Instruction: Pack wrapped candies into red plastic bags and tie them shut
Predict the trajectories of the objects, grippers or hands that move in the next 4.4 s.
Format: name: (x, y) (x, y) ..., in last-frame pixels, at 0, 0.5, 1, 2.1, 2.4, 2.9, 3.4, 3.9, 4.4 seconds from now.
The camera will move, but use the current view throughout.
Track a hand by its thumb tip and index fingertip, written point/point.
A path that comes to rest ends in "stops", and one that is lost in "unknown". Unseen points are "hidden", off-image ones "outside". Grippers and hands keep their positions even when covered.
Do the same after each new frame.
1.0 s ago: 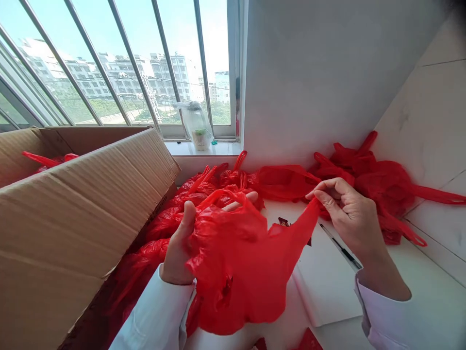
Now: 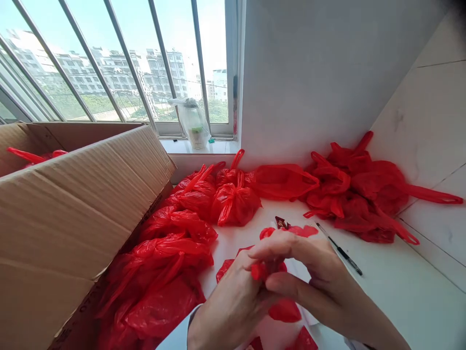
red plastic bag of candies: (269, 284) (255, 282) (246, 283) (248, 262) (249, 267) (252, 264) (255, 241) (240, 250) (229, 239)
left hand: (301, 278)/(302, 277) (263, 227)/(266, 251) (271, 256)/(271, 242) (244, 239)/(247, 240) (246, 236)/(256, 237) (252, 234)/(264, 229) (219, 239)/(229, 233) (211, 244)/(220, 229) unknown
right hand: (270, 277)/(251, 263) (265, 231)/(265, 234) (294, 275)/(277, 295) (261, 232)/(253, 237) (268, 229)/(258, 233) (261, 225)/(269, 238) (270, 213)/(273, 223) (253, 245)/(249, 243) (232, 231)/(227, 227)

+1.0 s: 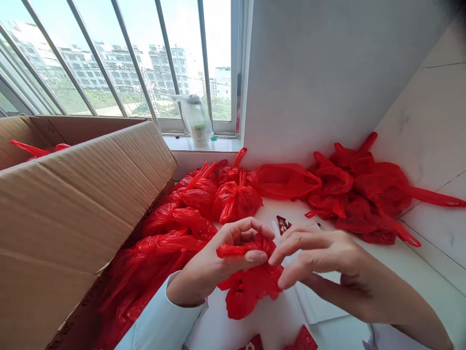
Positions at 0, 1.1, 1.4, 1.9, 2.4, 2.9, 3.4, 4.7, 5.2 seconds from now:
red plastic bag of candies: (251, 280) (251, 259) (252, 264) (256, 261) (257, 239) (242, 247) (230, 236) hidden (244, 246)
red plastic bag of candies: (384, 187) (384, 187) (384, 187) (384, 187) (384, 187) (384, 187) (384, 187) (388, 201) (278, 304)
left hand: (274, 254)/(274, 240) (246, 237)/(250, 237) (248, 233)/(258, 234) (254, 231)/(266, 227) (221, 236)/(230, 230) (213, 241)/(222, 226) unknown
right hand: (298, 273)/(281, 293) (263, 230)/(256, 234) (271, 227)/(261, 231) (264, 223)/(271, 236) (272, 212)/(274, 222) (254, 242)/(250, 241) (233, 229)/(228, 224) (414, 194)/(418, 190) (300, 283)/(309, 293)

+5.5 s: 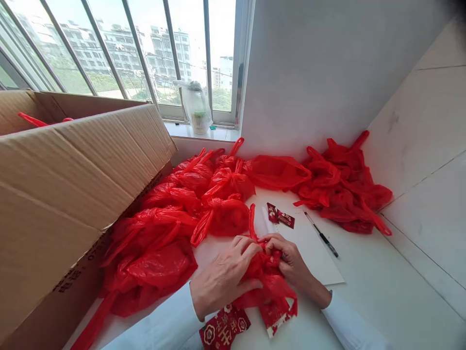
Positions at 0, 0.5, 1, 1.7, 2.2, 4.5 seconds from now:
red plastic bag of candies: (266, 277) (250, 249) (243, 256) (240, 247) (238, 254) (231, 269)
left hand: (260, 282)/(263, 262) (235, 240)/(252, 239) (248, 247)/(244, 246) (226, 225)/(221, 229) (234, 234)/(241, 235) (241, 274)/(238, 254)
right hand: (279, 265)/(272, 263) (273, 257)/(265, 245) (263, 243)/(269, 246) (279, 236)/(286, 241) (248, 234)/(247, 231) (243, 302)/(244, 246)

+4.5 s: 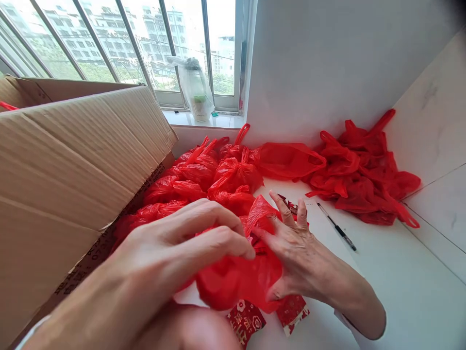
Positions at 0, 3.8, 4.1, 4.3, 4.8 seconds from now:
red plastic bag of candies: (244, 267) (258, 246) (259, 248) (257, 268) (272, 258)
dark red candy packet: hidden (283, 241) (284, 264) (284, 279) (304, 215)
left hand: (268, 295)/(257, 261) (233, 252)/(238, 263) (228, 243)/(232, 253) (225, 239)/(231, 250) (228, 239)/(234, 247)
right hand: (258, 300)/(255, 239) (294, 228)/(296, 239) unknown

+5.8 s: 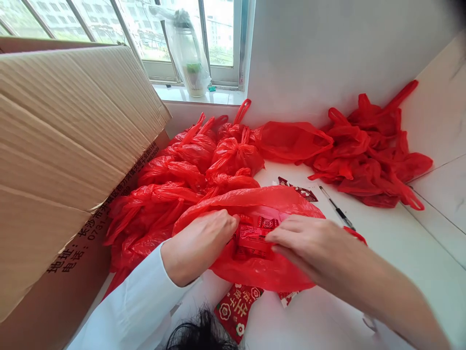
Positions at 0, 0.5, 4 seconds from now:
red plastic bag of candies: (258, 238) (256, 236) (256, 227)
left hand: (221, 229)/(230, 238) (214, 230)/(225, 233) (220, 235)/(216, 246)
right hand: (280, 242)/(274, 253) (278, 244)/(262, 247) (297, 219)/(277, 234)

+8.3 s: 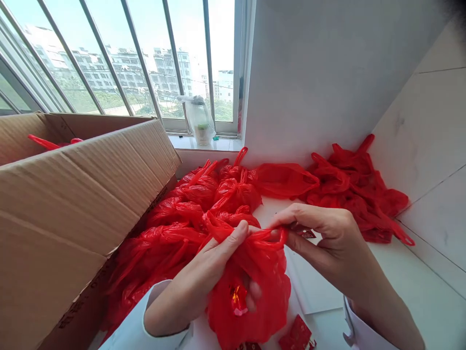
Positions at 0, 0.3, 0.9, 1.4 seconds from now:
left hand: (249, 227)/(266, 252) (255, 277)/(250, 274) (239, 236)/(248, 249) (219, 286)/(221, 306)
right hand: (278, 233)/(268, 236) (278, 286)/(256, 292) (253, 241)/(232, 231) (265, 238)/(255, 247)

